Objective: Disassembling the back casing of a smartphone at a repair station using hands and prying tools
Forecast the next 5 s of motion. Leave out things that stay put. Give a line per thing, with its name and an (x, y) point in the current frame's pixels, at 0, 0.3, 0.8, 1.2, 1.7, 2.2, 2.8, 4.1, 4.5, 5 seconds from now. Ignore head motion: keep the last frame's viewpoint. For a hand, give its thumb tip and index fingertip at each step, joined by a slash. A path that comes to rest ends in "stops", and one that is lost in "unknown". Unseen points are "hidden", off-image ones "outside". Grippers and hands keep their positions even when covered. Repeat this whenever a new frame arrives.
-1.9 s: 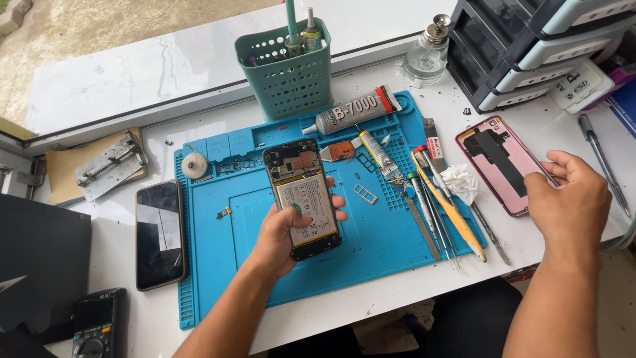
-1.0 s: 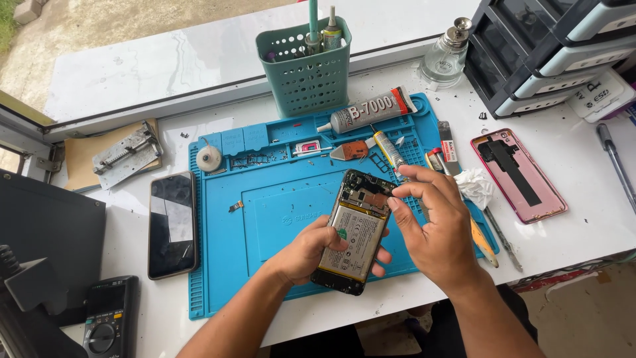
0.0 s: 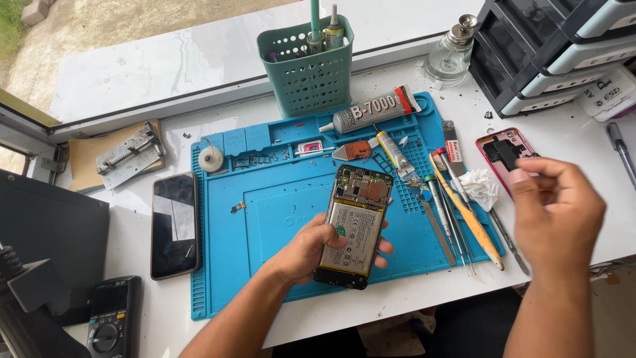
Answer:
opened smartphone with exposed battery: (353, 227) (350, 222) (339, 212) (339, 211) (340, 212) (341, 212) (341, 212) (342, 213) (336, 206) (341, 196)
left hand: (343, 241)/(383, 225) (341, 238)/(376, 210) (344, 225)/(362, 203) (344, 224)/(354, 201) (344, 225)/(355, 200) (344, 226)/(355, 201) (342, 228)/(359, 203) (343, 233)/(367, 206) (337, 225)/(356, 205) (340, 209)/(372, 199)
right hand: (519, 174)/(522, 167) (379, 195)/(383, 193) (367, 187)/(363, 178) (371, 192)/(364, 183) (374, 194)/(368, 185) (374, 193)/(369, 187) (373, 196)/(368, 187) (374, 197)/(372, 185) (362, 205)/(365, 182) (337, 241)/(351, 183)

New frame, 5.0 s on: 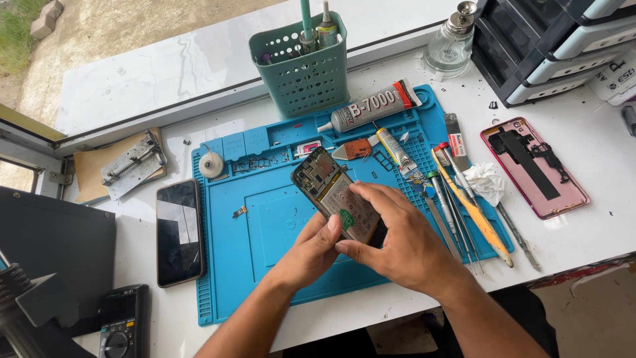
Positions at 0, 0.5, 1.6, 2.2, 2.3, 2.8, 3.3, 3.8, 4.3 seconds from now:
opened smartphone with exposed battery: (340, 199) (389, 175) (372, 254) (357, 241) (355, 241) stops
left hand: (339, 213)/(372, 200) (246, 186)/(282, 154) (306, 195)/(289, 188) (340, 280)/(335, 213) (336, 276)/(334, 217) (335, 273)/(333, 219) (336, 247)/(329, 214) (312, 229)/(323, 228) (305, 241)/(321, 237)
right hand: (338, 245)/(350, 185) (402, 221)/(390, 164) (399, 277)/(367, 247) (377, 268)/(349, 231) (377, 267)/(351, 230) (400, 226)/(383, 199) (469, 184)/(467, 177) stops

